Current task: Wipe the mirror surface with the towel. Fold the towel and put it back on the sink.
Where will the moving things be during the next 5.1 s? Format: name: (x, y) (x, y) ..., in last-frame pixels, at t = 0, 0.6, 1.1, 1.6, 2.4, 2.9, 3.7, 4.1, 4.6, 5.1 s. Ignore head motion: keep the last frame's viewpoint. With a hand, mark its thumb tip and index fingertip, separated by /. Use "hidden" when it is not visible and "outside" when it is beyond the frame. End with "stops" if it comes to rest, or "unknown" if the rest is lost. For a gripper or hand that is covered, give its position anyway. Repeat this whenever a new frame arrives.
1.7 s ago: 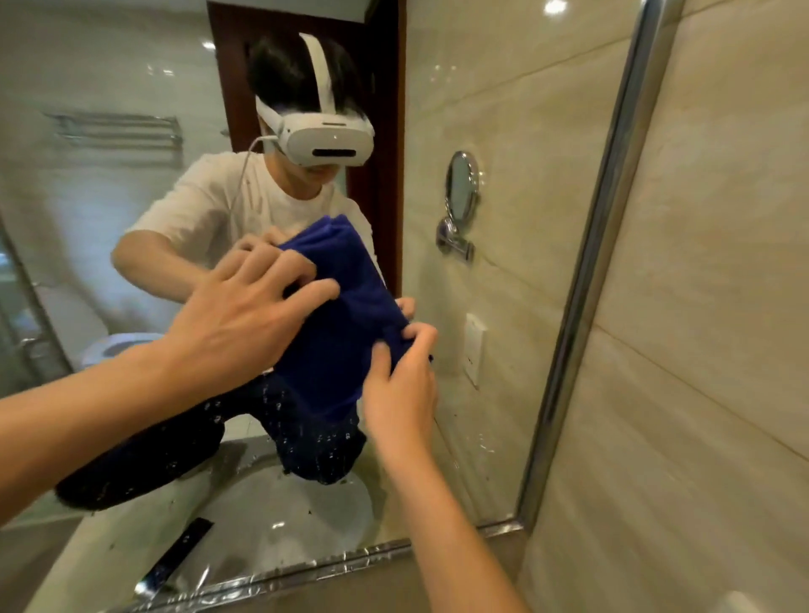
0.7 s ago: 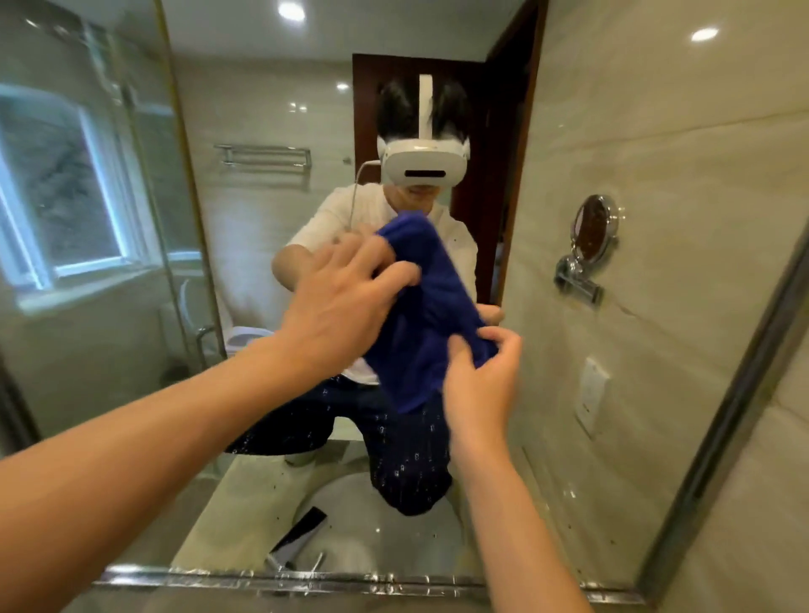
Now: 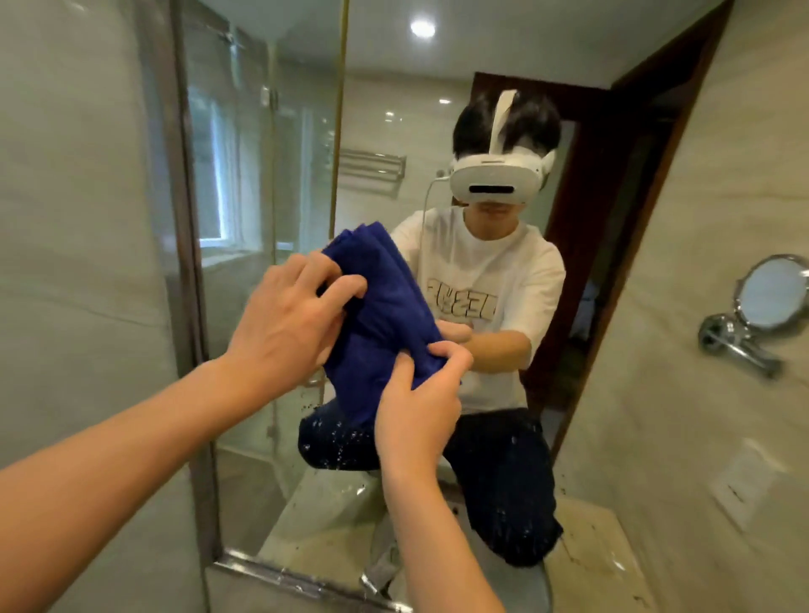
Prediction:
dark blue towel: (377, 326) (289, 187) (259, 384) (278, 378) (340, 425) (340, 477) outside outside outside outside
left hand: (336, 305)/(353, 283) (246, 187)/(237, 158) (245, 384)/(222, 371) (273, 379)/(246, 358) (334, 422)/(293, 396) (322, 458)/(297, 450) outside/(265, 579) outside (187, 590)/(213, 592) outside/(239, 536)
right hand: (408, 347)/(426, 345) (326, 152)/(338, 128) (280, 371)/(291, 348) (301, 370)/(317, 350) (373, 416)/(384, 394) (382, 458)/(402, 454) outside outside outside (258, 545)/(270, 547)

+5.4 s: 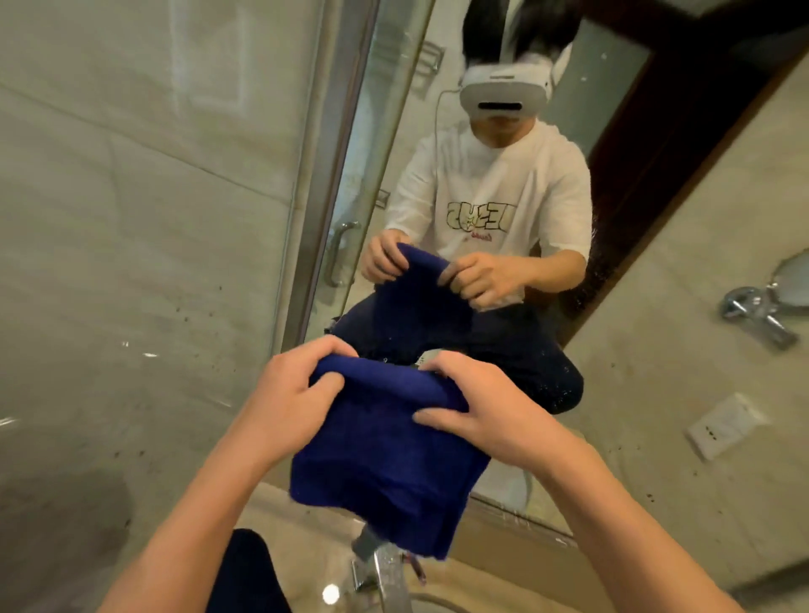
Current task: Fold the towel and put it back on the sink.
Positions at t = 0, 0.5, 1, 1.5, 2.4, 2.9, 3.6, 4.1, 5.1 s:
dark blue towel: (386, 449) (419, 324) (417, 333) (443, 289) (444, 198) (443, 154) (448, 151) (468, 196) (632, 213)
left hand: (333, 379)/(361, 371) (381, 279)/(368, 260) (380, 279)/(380, 258) (363, 233)/(383, 199) (426, 134)/(386, 107) (435, 116)/(363, 66) (390, 78)/(375, 107) (436, 148)/(425, 171) (632, 170)/(609, 196)
right hand: (408, 414)/(414, 382) (475, 296)/(474, 276) (487, 301)/(484, 272) (523, 237)/(542, 210) (487, 178)/(491, 178) (472, 128)/(487, 117) (483, 124)/(508, 96) (495, 178)/(507, 177) (653, 183)/(663, 178)

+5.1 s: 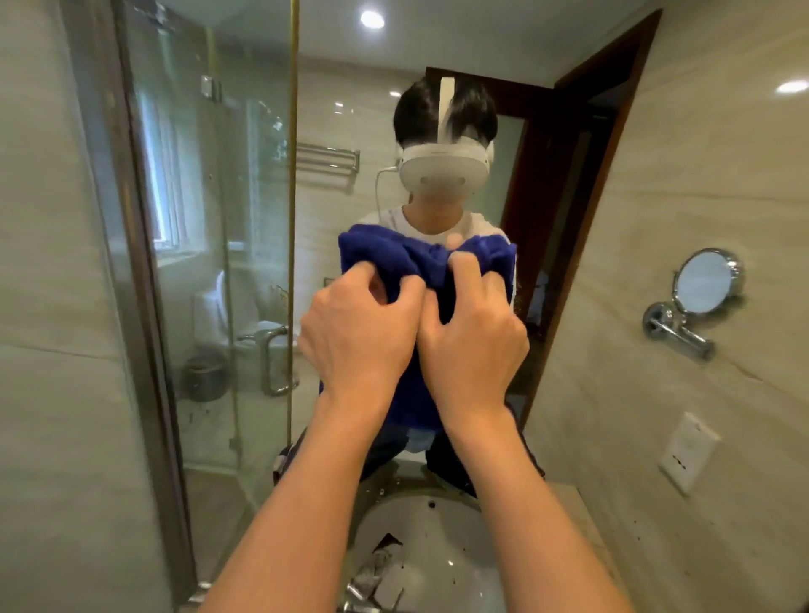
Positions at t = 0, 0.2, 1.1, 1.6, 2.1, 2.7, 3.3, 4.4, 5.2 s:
dark blue towel: (423, 310) (446, 405) (568, 391) (654, 346) (770, 285) (731, 414) (689, 481) (791, 486) (782, 464)
left hand: (408, 272)/(390, 303) (431, 380)/(416, 409) (549, 348)/(528, 362) (648, 287)/(611, 302) (806, 197)/(751, 197) (727, 381)/(696, 367) (704, 461)/(711, 424) outside (808, 467)/outside
right hand: (431, 280)/(445, 270) (448, 392)/(460, 376) (580, 360)/(608, 343) (682, 316)/(703, 296) outside (765, 395)/(790, 381) (728, 489)/(747, 480) outside outside

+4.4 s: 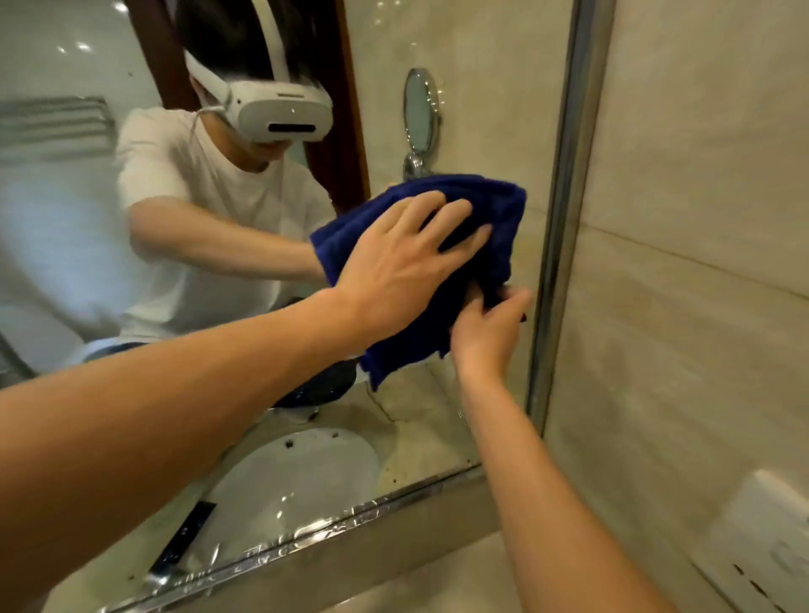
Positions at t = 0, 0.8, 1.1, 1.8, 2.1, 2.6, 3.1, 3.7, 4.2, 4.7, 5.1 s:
dark blue towel: (430, 272) (413, 253) (326, 284) (255, 296) (5, 408) (71, 326) outside outside outside outside outside
left hand: (437, 259)/(471, 217) (421, 244)/(441, 216) (304, 253)/(322, 236) (221, 280)/(239, 257) outside (18, 310)/(42, 284) outside outside outside outside outside
right hand: (481, 281)/(493, 291) (472, 261)/(485, 274) (363, 296)/(377, 304) (295, 309)/(315, 316) (66, 391)/(89, 394) (132, 329)/(165, 342) outside outside outside outside outside

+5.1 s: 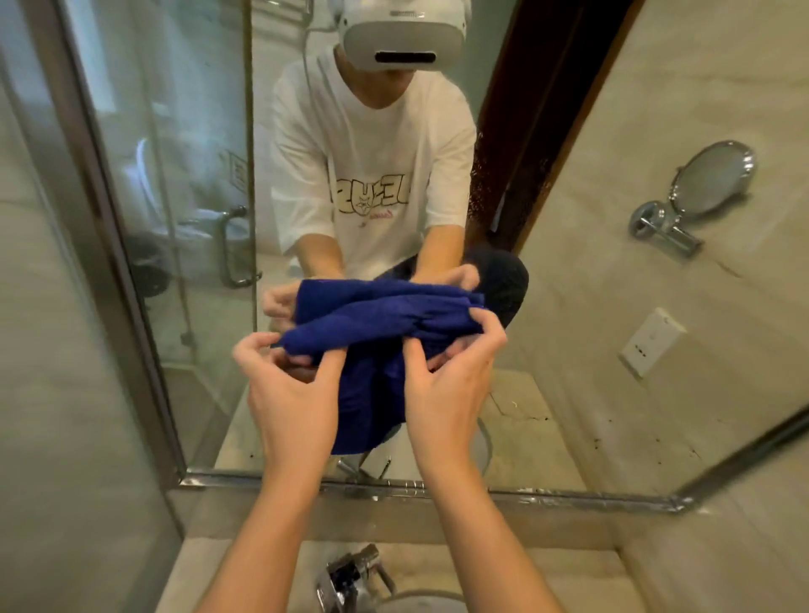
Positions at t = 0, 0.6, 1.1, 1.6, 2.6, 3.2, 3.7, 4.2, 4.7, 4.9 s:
dark blue towel: (377, 358) (396, 520) outside outside (457, 518) (459, 386) (588, 101) (594, 93) (470, 335) (487, 305)
left hand: (342, 335)/(292, 333) (351, 442)/(359, 451) (382, 612)/(399, 595) (403, 583)/(413, 591) (400, 477)/(404, 457) (413, 327)/(411, 292) outside outside (463, 328)/(443, 347) (488, 282)/(469, 295)
right hand: (406, 330)/(464, 301) (419, 464)/(446, 455) outside/(496, 596) (501, 593)/(495, 592) (525, 496)/(524, 485) (527, 344)/(570, 300) (739, 9)/(735, 41) outside (478, 319)/(495, 321) (509, 274)/(521, 285)

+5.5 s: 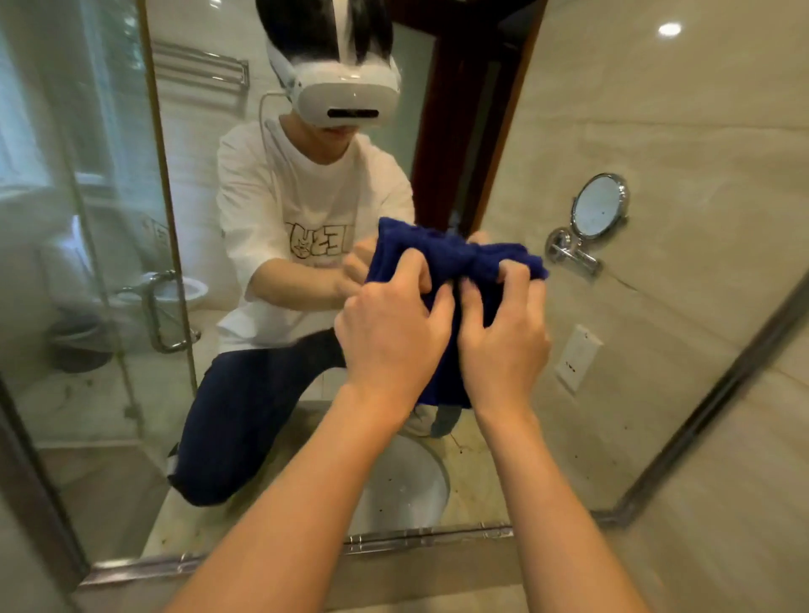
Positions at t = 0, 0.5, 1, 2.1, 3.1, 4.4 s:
dark blue towel: (453, 310) (488, 323) (524, 379) (653, 396) (630, 409) (419, 422)
left hand: (450, 282)/(428, 289) (487, 293)/(466, 308) (525, 369)/(506, 372) (672, 394)/(693, 367) (664, 416)/(679, 398) (446, 434)/(449, 423)
right hand: (469, 282)/(489, 275) (505, 293)/(528, 288) (539, 366)/(550, 348) (691, 403)/(694, 405) (668, 428)/(666, 434) (458, 445)/(468, 447)

